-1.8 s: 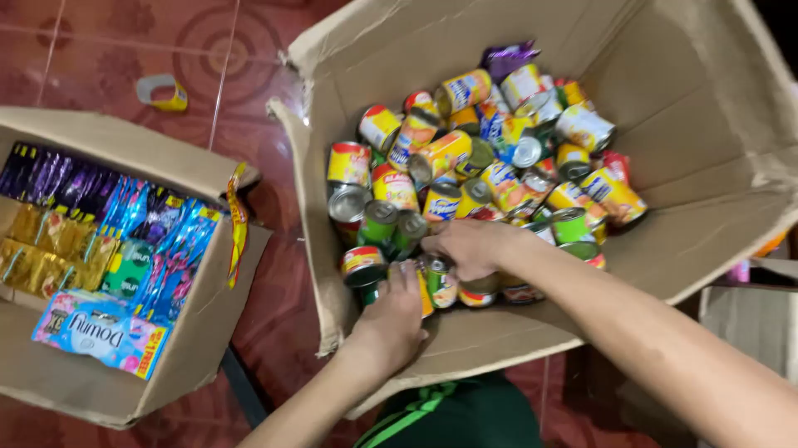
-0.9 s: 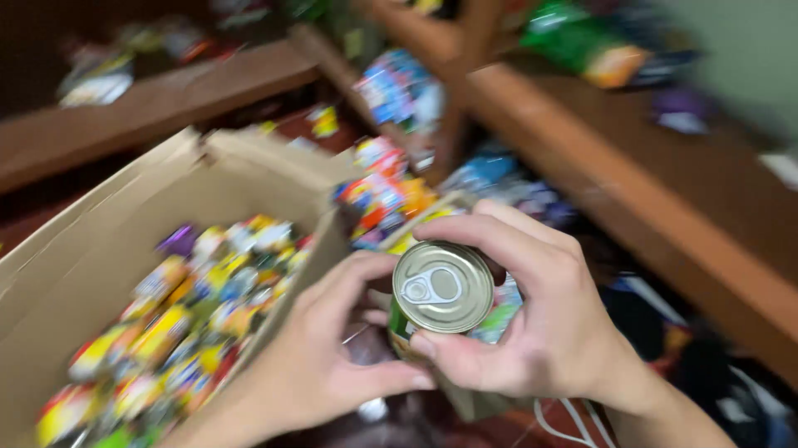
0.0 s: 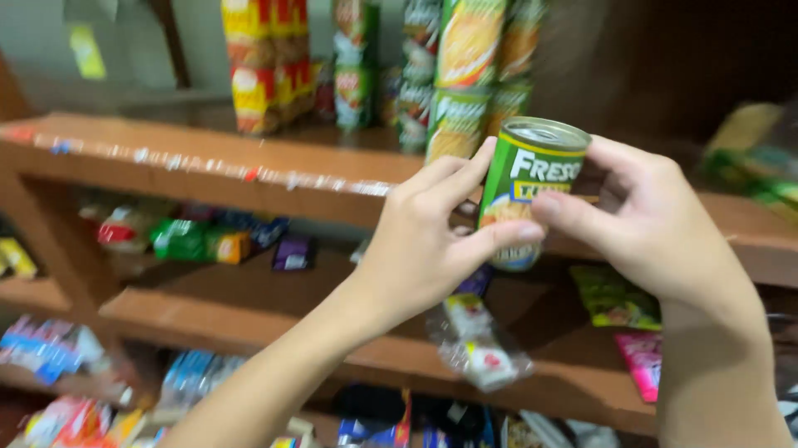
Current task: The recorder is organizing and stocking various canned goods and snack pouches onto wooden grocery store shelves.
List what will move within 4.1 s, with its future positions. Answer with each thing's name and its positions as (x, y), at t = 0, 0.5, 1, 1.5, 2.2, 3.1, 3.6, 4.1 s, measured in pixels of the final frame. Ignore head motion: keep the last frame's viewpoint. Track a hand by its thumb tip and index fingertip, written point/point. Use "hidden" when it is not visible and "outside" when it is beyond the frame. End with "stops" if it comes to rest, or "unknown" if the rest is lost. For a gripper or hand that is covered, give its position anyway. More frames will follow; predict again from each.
green Fresca tuna can: hidden outside outside (519, 21) (499, 35) (496, 22) (496, 22) hidden
left hand: (535, 238)/(501, 140) (569, 125)/(569, 48) (538, 134)/(531, 68) (523, 141)/(491, 89) (517, 155)/(479, 100) (521, 156)/(510, 158) (343, 294)/(350, 260) outside
right hand: (541, 203)/(533, 154) (559, 19)/(558, 21) outside (504, 19)/(512, 22) (494, 32)/(508, 31) (497, 111)/(518, 74) (279, 216)/(279, 199) outside

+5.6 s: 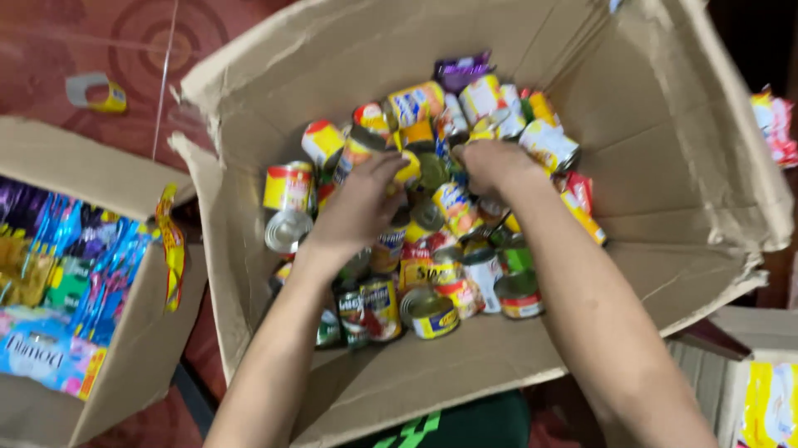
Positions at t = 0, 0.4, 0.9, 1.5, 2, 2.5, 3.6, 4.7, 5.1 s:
green 555 sardines can: hidden hidden hidden (322, 266) (388, 232) (730, 432) hidden hidden hidden
yellow-orange Argentina meat can: (458, 209) (458, 209) (451, 203) (469, 194) stops
left hand: (401, 199)/(405, 163) (399, 200)/(402, 167) (383, 228)/(387, 171) (335, 260)/(328, 207) (391, 264)/(411, 202) outside unknown
right hand: (479, 183)/(458, 158) (475, 228)/(488, 204) (478, 240)/(480, 209) (497, 191)/(487, 169) (457, 170)/(447, 144) outside/(707, 363) unknown

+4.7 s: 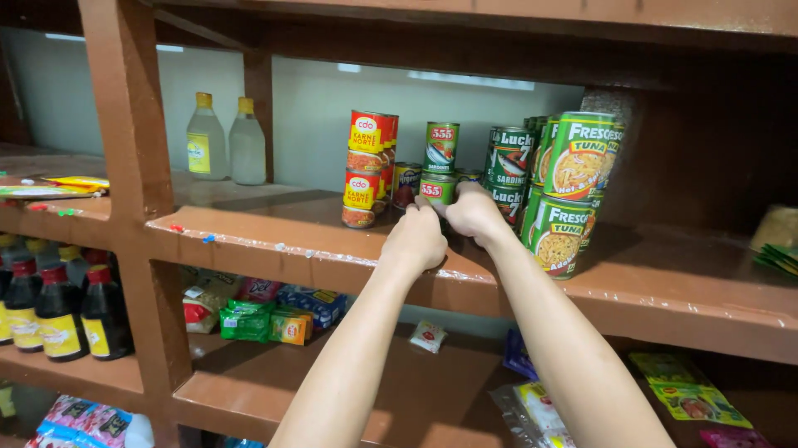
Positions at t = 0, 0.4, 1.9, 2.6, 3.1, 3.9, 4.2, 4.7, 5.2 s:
green 555 sardines can: (436, 195) (434, 194) (429, 192) (389, 199) stops
left hand: (432, 236)/(421, 209) (430, 237)/(412, 198) (432, 238)/(405, 196) (302, 231)/(315, 195) outside unknown
right hand: (430, 203)/(450, 200) (430, 204)/(450, 198) (437, 217)/(442, 207) (307, 194)/(304, 171) outside unknown

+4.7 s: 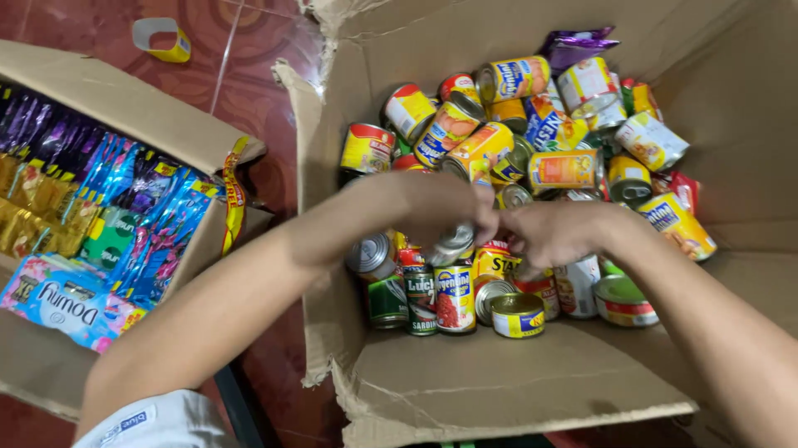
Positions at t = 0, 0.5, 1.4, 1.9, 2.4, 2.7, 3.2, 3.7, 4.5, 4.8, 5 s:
green 555 sardines can: (451, 243) (564, 222) outside hidden hidden hidden hidden hidden hidden hidden hidden
left hand: (421, 239)/(463, 244) (530, 213)/(583, 170) outside unknown
right hand: (533, 265)/(497, 248) (571, 282)/(526, 222) outside unknown

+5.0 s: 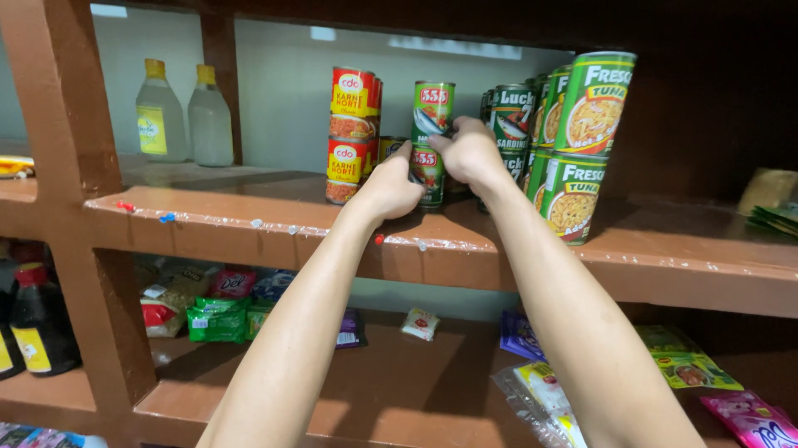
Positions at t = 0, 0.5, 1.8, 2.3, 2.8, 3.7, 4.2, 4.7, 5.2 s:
green 555 sardines can: (433, 113) (629, 92) stops
right hand: (429, 137)/(445, 130) (433, 152)/(451, 140) outside unknown

